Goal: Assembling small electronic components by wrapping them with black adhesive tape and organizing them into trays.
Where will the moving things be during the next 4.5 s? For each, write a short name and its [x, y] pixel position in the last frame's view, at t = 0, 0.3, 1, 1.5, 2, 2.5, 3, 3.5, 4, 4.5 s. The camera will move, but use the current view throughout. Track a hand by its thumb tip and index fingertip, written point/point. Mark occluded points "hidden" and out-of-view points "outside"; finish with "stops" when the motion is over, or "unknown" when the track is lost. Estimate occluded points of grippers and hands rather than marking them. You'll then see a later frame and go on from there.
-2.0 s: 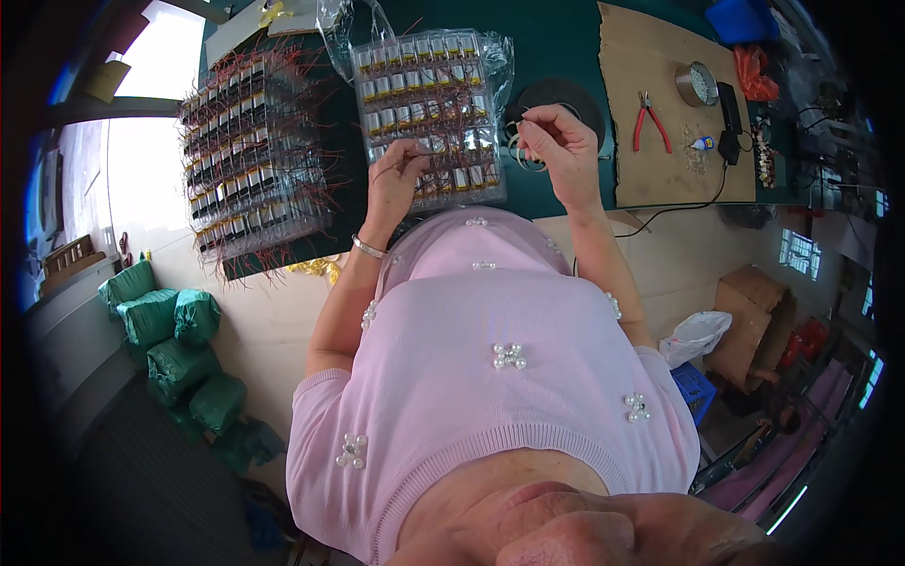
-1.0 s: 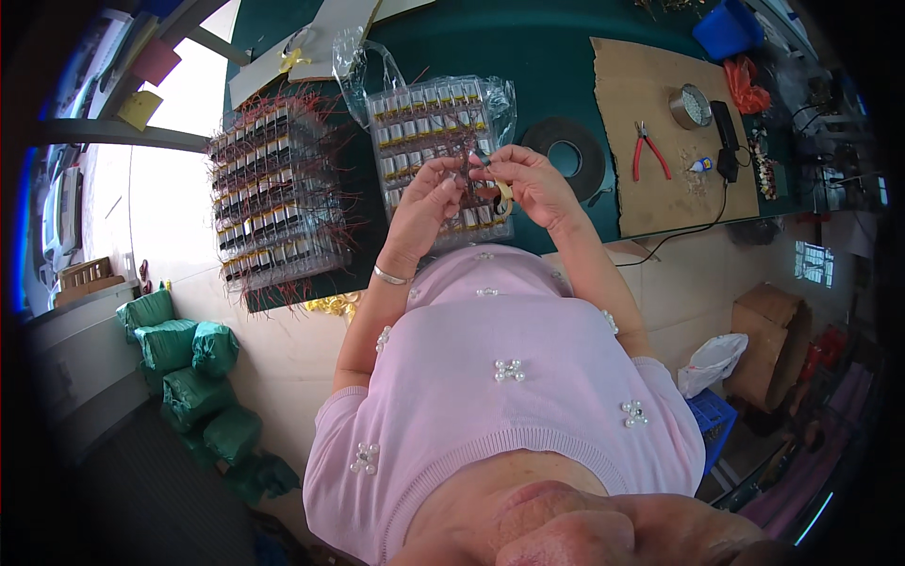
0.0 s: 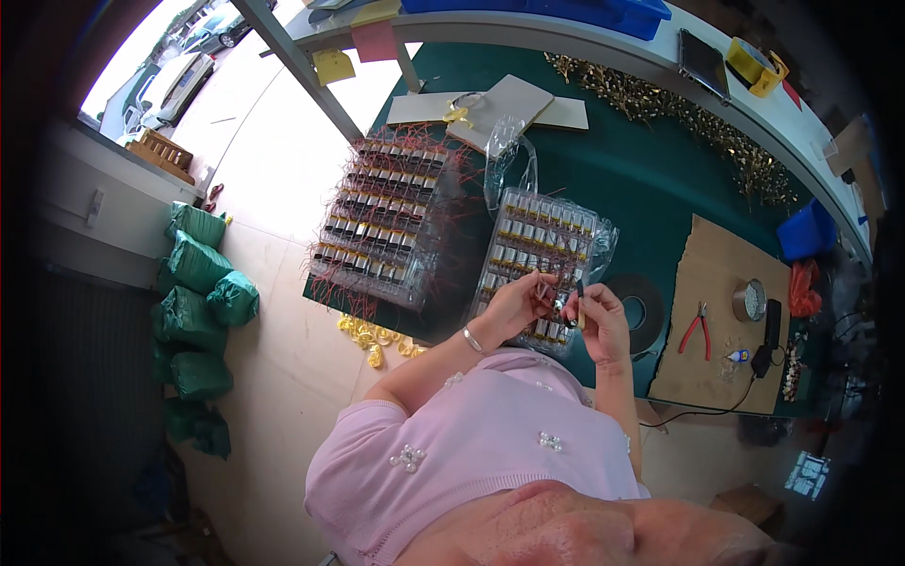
black adhesive tape strip with yellow backing: [580, 297] [552, 334] [629, 294] [576, 281] [579, 282] [582, 286] [575, 293] [573, 300] [570, 298] [563, 297]
small silver battery with wires: [544, 290] [531, 265] [550, 277] [567, 302] [563, 307] [561, 300] [560, 297] [560, 299] [558, 294] [555, 284]
left hand: [536, 273]/[551, 278] [522, 247]/[532, 258] [552, 280]/[555, 271] [548, 301]/[567, 298] [556, 303]/[563, 301] [558, 305]/[563, 298] [558, 300]/[568, 281] [558, 305]/[571, 289] [555, 296]/[563, 291] [555, 289]/[558, 282]
right hand: [587, 297]/[585, 296] [545, 355]/[545, 348] [626, 307]/[628, 301] [582, 295]/[582, 289] [583, 298]/[582, 294] [587, 301]/[584, 298] [586, 305]/[582, 298] [578, 308]/[574, 303] [572, 308]/[570, 301] [563, 305]/[569, 302]

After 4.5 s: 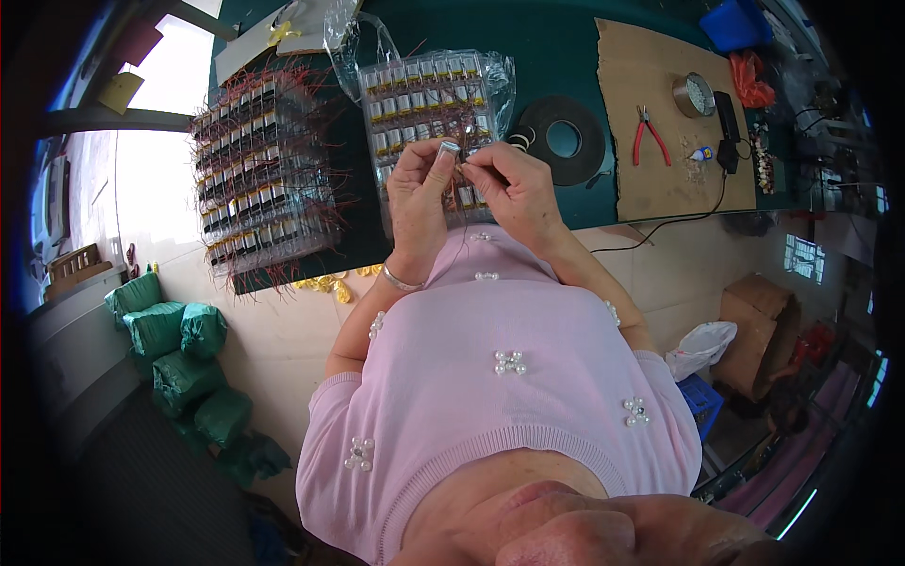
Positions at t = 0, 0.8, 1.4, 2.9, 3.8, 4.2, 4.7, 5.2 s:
black adhesive tape strip with yellow backing: [464, 160] [469, 168] [471, 183] [523, 150] [512, 151] [515, 160] [474, 148] [506, 164]
small silver battery with wires: [448, 149] [459, 167] [447, 175] [256, 238] [262, 237] hidden hidden hidden
left hand: [450, 154]/[451, 144] [460, 176]/[459, 150] [450, 184]/[447, 171] [263, 247]/[257, 238] [265, 254]/[266, 244] [243, 275]/[236, 266] [471, 160]/[468, 147] [506, 151]/[503, 143]
right hand: [469, 169]/[474, 163] [474, 173]/[472, 165] [476, 189]/[464, 181] [525, 122]/[524, 125] [509, 126]/[508, 130] [514, 134]/[512, 137] [481, 149]/[477, 145] [510, 131]/[504, 126]

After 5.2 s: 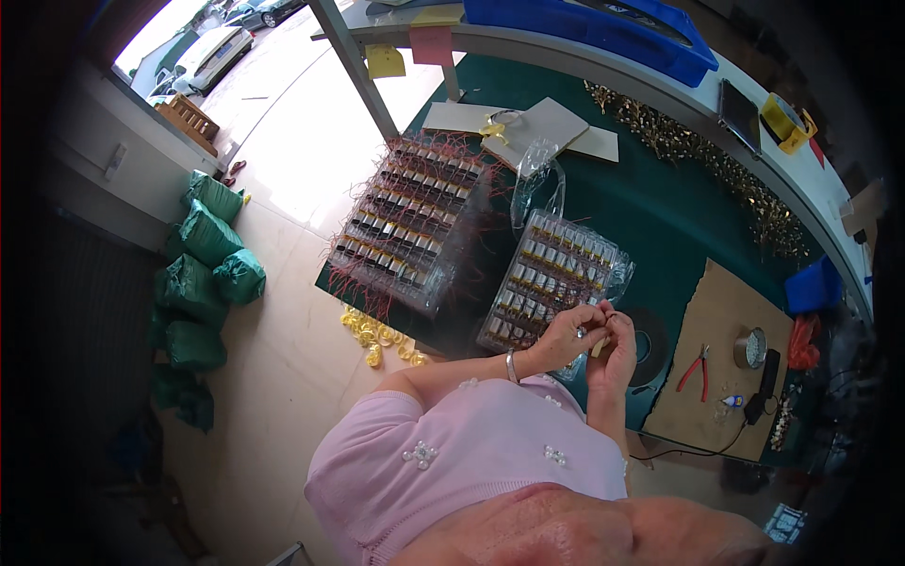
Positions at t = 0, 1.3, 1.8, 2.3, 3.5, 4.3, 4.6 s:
black adhesive tape strip with yellow backing: [600, 341] [589, 323] [611, 315] [616, 346] [605, 301] [591, 323] [591, 329]
small silver battery with wires: hidden hidden hidden hidden [566, 335] [583, 327] [582, 328]
left hand: [605, 332]/[605, 326] [588, 333]/[590, 332] [583, 360]/[582, 358] [538, 338]/[538, 331] [553, 341]/[571, 338] [580, 328]/[586, 311] [581, 331]/[592, 315]
right hand: [615, 320]/[613, 314] [593, 329]/[593, 322] [615, 321]/[614, 317] [629, 344]/[628, 341] [608, 314]/[607, 310] [597, 334]/[596, 330] [595, 337]/[594, 332]

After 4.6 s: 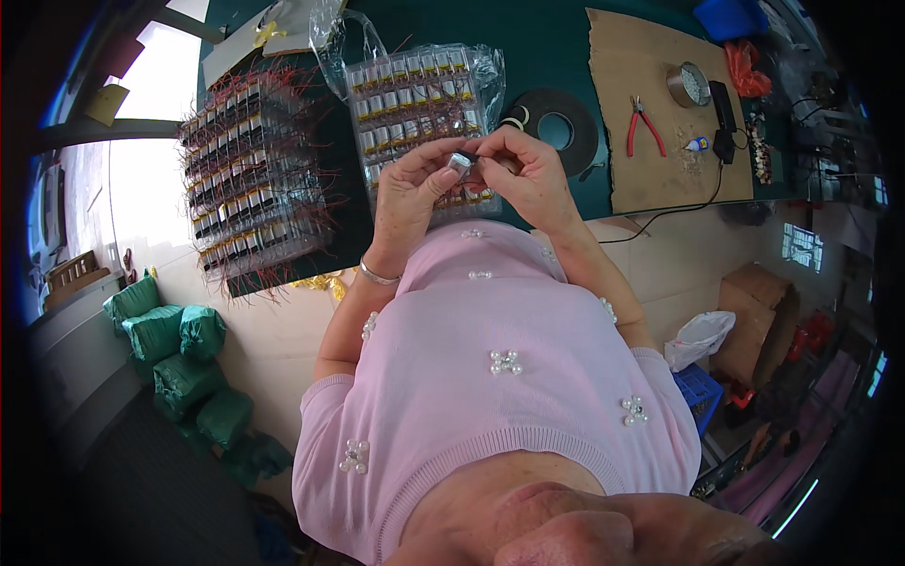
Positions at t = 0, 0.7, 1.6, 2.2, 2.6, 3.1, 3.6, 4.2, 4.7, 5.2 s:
black adhesive tape strip with yellow backing: [471, 157] [467, 159] [463, 152] [463, 164] [461, 174] [451, 163] [526, 127] [502, 145] [498, 146] [468, 137]
small silver battery with wires: [458, 164] [453, 158] [453, 151] [449, 165] [440, 167] [439, 159] [266, 161] [258, 241] hidden hidden
left hand: [458, 169]/[462, 141] [452, 167]/[458, 156] [447, 163]/[442, 150] [450, 171]/[446, 155] [439, 170]/[437, 159] [443, 170]/[441, 156] [281, 177]/[262, 169] [267, 252]/[266, 242] [225, 301]/[221, 293] [477, 160]/[469, 148]
right hand: [482, 164]/[477, 159] [478, 170]/[474, 165] [468, 159]/[466, 150] [470, 167]/[468, 161] [469, 177]/[458, 172] [459, 171]/[457, 167] [535, 102]/[532, 103] [507, 125]/[505, 126] [502, 141]/[500, 139] [478, 143]/[472, 135]

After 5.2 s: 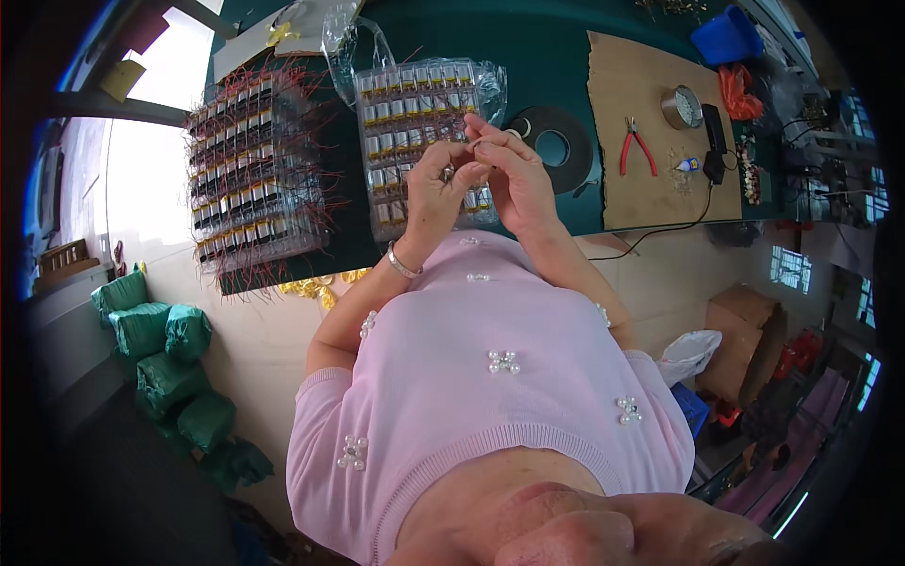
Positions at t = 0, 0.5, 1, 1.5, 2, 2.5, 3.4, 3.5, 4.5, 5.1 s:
black adhesive tape strip with yellow backing: [475, 144] [491, 164] [487, 162] [496, 153] [440, 150] [482, 118] [481, 131] [461, 122] [498, 171] [398, 89]
left hand: [483, 167]/[475, 156] [491, 171]/[492, 158] [487, 168]/[493, 167] [488, 175]/[491, 167] [406, 114]/[426, 113] [456, 149]/[488, 155] [442, 136]/[461, 112] [414, 113]/[420, 98] [457, 147]/[474, 152] [366, 63]/[391, 51]
right hand: [485, 151]/[479, 142] [495, 146]/[493, 141] [491, 150]/[483, 142] [553, 169]/[551, 119] [483, 175]/[463, 158] [500, 118]/[501, 89] [503, 106]/[512, 94] [506, 114]/[516, 98] [473, 186]/[454, 153] [494, 183]/[477, 178]

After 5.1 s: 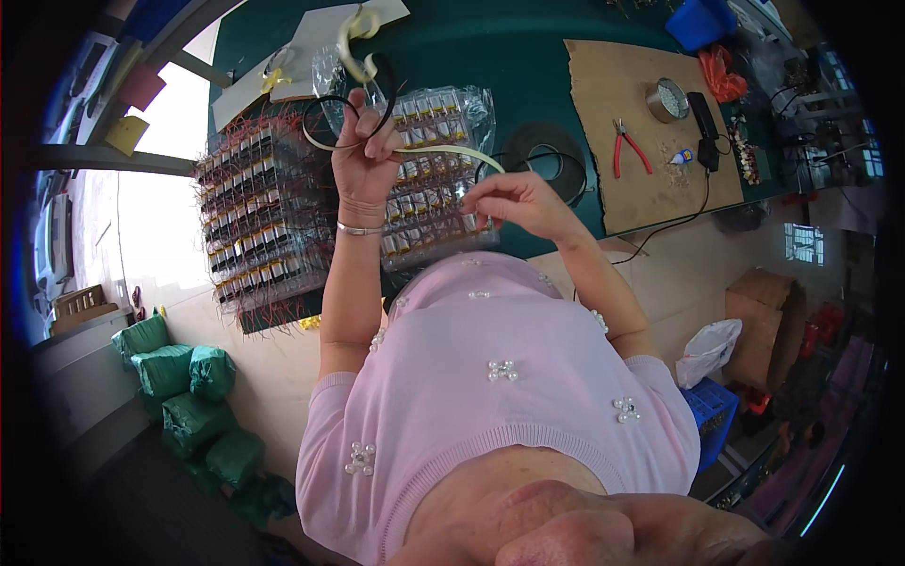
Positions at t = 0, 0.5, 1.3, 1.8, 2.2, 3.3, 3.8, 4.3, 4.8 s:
black adhesive tape strip with yellow backing: [382, 127] [420, 163] [459, 167] [453, 177] [466, 211] [458, 190] [460, 175] [451, 182] [460, 186]
left hand: [350, 107]/[370, 93] [386, 121]/[395, 139] [404, 130]/[417, 132] [441, 149]/[456, 173] [494, 183]/[484, 221] [452, 188]/[458, 178] [463, 204]/[468, 200] [445, 177]/[449, 165] [455, 211]/[463, 195]
right hand: [483, 204]/[467, 201] [454, 200]/[445, 192] [544, 181]/[545, 173] [517, 219]/[508, 203] [495, 156]/[464, 164] [478, 203]/[475, 201] [468, 185]/[462, 181] [463, 200]/[458, 199] [470, 181]/[459, 174]

